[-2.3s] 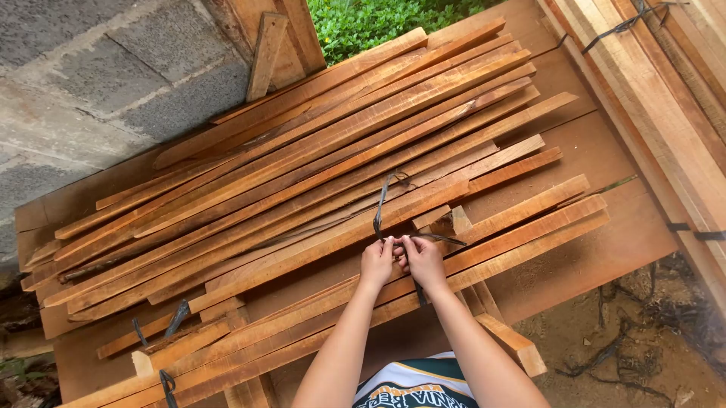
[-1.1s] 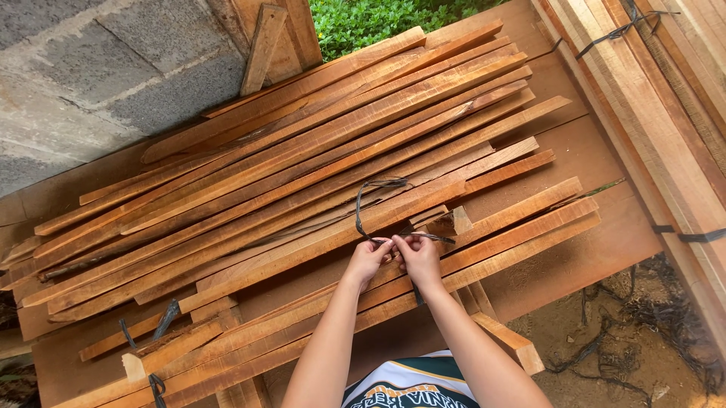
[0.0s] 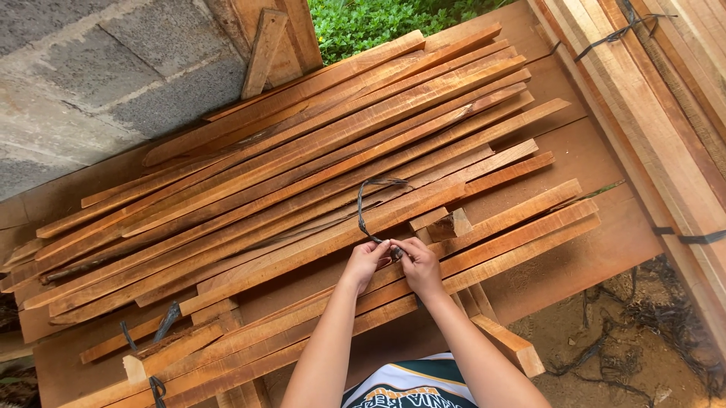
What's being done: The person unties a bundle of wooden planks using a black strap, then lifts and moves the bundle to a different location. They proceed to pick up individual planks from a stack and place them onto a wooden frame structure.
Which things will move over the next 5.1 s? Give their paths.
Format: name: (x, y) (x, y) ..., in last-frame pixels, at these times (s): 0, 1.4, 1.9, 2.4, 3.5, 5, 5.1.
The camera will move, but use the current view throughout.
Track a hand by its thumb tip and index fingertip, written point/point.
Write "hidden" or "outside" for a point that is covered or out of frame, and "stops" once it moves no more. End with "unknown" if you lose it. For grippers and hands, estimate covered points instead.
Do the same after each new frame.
black plastic strap: (391, 246) (396, 264) (398, 262) (400, 267) (391, 248) (399, 274) (399, 273)
left hand: (387, 242)/(390, 247) (388, 247)/(388, 264) (389, 246)/(392, 262) (384, 251)/(386, 265) (384, 240)/(392, 251) (398, 265)/(399, 264) (398, 265)/(397, 268)
right hand: (399, 251)/(390, 243) (409, 270)/(406, 290) (411, 258)/(407, 277) (408, 265)/(410, 283) (398, 248)/(393, 266) (397, 293)/(399, 295) (396, 293)/(399, 296)

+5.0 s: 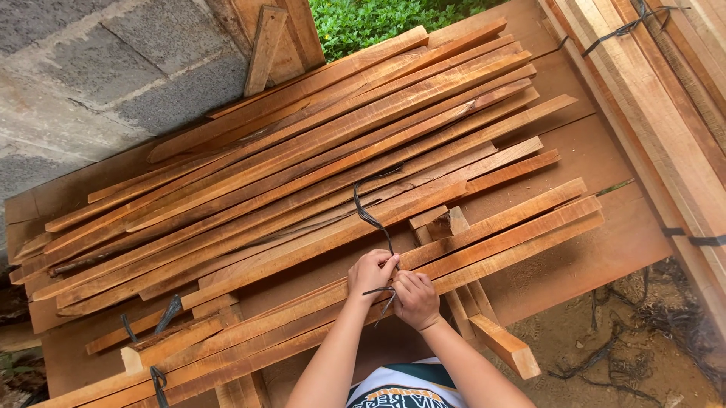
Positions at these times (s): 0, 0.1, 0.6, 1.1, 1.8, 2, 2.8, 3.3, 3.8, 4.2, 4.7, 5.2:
left hand: (395, 260)/(397, 259) (395, 260)/(394, 263) (386, 256)/(388, 260) (392, 269)/(395, 265) (384, 234)/(394, 246) (389, 231)/(395, 242) (378, 229)/(386, 238) (377, 266)/(366, 253) (375, 271)/(370, 264) (376, 264)/(377, 253) (383, 264)/(380, 260) (388, 235)/(395, 245)

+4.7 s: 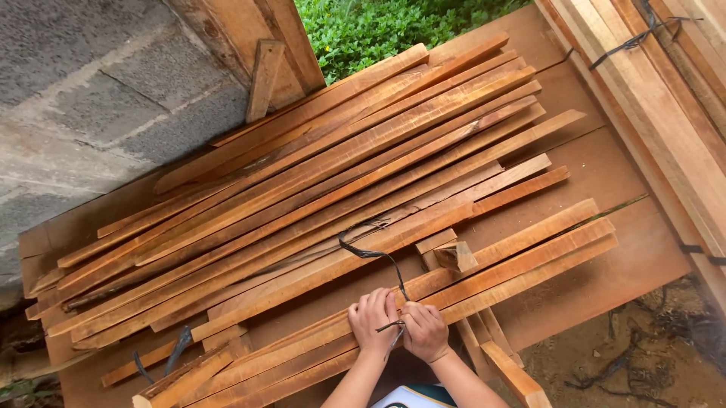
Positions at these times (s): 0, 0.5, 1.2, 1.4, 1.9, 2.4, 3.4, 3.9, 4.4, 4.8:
black plastic strap: (405, 297) (405, 292) (403, 291) (402, 292) (394, 286) (392, 275) (400, 281) stops
left hand: (392, 296)/(388, 291) (396, 262)/(403, 272) (388, 256)/(396, 267) (387, 255)/(396, 264) (379, 267)/(390, 279) (379, 263)/(390, 274) (389, 282)/(393, 282) (399, 279)/(399, 276) stops
right hand: (400, 319)/(401, 314) (402, 314)/(401, 310) (407, 316)/(402, 312) (407, 323)/(400, 315) (396, 271)/(405, 265) (405, 275)/(395, 265) (404, 271)/(401, 276) (401, 283)/(405, 269) (413, 287)/(409, 286) (408, 294)/(405, 285)

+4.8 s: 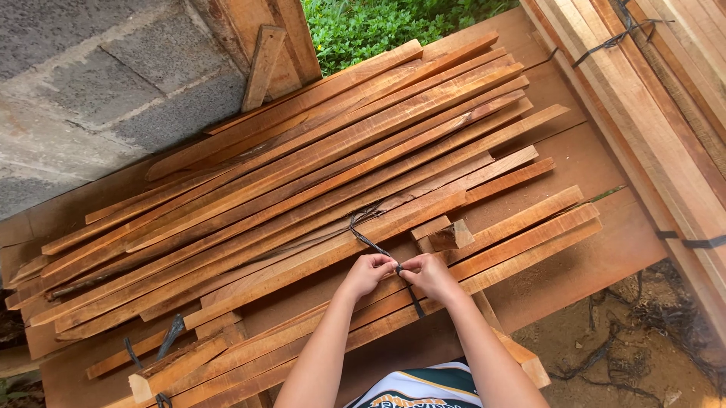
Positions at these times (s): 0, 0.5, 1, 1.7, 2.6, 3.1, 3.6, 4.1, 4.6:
black plastic strap: (398, 269) (400, 269) (391, 273) (391, 272) (393, 270) (395, 275) (480, 312) stops
left hand: (393, 267)/(396, 266) (395, 267)/(398, 267) (373, 248)/(373, 263) (374, 238)/(378, 250) (387, 230)/(382, 240) (386, 231)/(379, 239) (379, 224)/(371, 236) (336, 349)/(328, 297) (337, 355)/(328, 303)
right hand: (404, 278)/(400, 270) (406, 272)/(405, 266) (406, 279)/(398, 276) (401, 284)/(406, 291) (393, 280)/(403, 287) (395, 293)/(408, 299) (414, 308)/(422, 282) (360, 345)/(362, 290) (374, 344)/(352, 295)

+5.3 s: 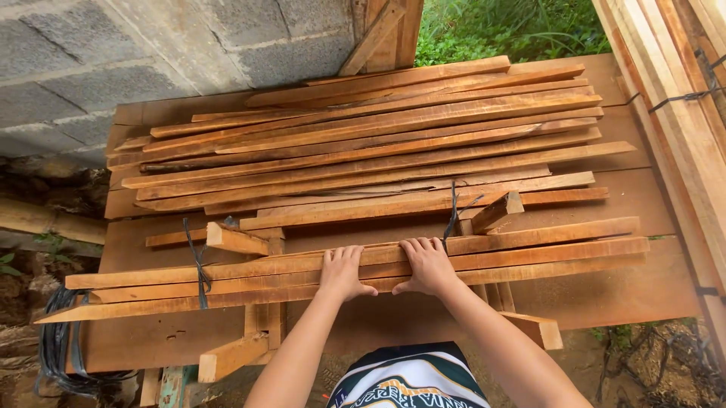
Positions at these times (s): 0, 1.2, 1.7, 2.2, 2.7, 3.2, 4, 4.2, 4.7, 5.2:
bundle of wooden planks: (354, 277) (371, 305) (365, 302) (354, 303) (350, 299) (351, 293) (339, 287) (347, 289) (341, 280) (347, 289)
left hand: (374, 294)/(361, 248) (381, 271)/(371, 284) (369, 265)/(366, 279) (364, 264)/(362, 275) (333, 281)/(325, 285) (318, 286)/(307, 275) (287, 301)/(298, 317) (305, 306)/(317, 321) (304, 282)/(324, 296) (319, 302)/(333, 302)
right hand: (397, 293)/(401, 243) (411, 279)/(431, 287) (412, 266)/(429, 278) (411, 265)/(421, 275) (404, 265)/(412, 271) (388, 292)/(397, 264) (355, 265)/(378, 269) (352, 269)/(380, 271) (346, 264)/(375, 264) (348, 282)/(379, 255)

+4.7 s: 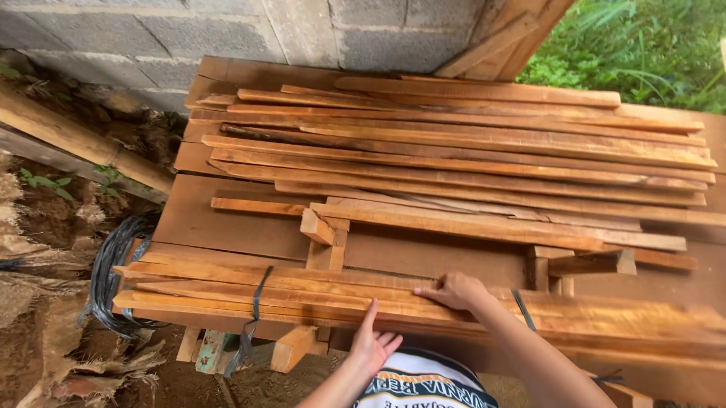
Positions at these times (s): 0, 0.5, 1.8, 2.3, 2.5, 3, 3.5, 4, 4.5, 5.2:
bundle of wooden planks: (406, 306) (408, 316) (420, 319) (416, 321) (415, 322) (412, 329) (416, 332) (404, 328) (397, 315) (397, 317)
black plastic strap: (524, 311) (524, 311) (527, 349) (519, 349) (515, 347) (513, 338) stops
left hand: (372, 301)/(380, 315) (377, 322)/(386, 323) (542, 325)/(508, 312) (523, 344)/(504, 306) (515, 348)/(503, 307) (516, 384)/(515, 308) (487, 369)/(514, 312) (415, 382)/(418, 382) (248, 314)/(262, 302) (269, 297)/(291, 297)
right hand: (416, 292)/(440, 297) (415, 312)/(447, 288) (554, 339)/(520, 332) (562, 343)/(522, 331) (564, 345)/(523, 334) (574, 337)/(538, 347) (592, 341)/(546, 350) (465, 352)/(459, 349) (296, 278)/(306, 264) (282, 285)/(297, 272)

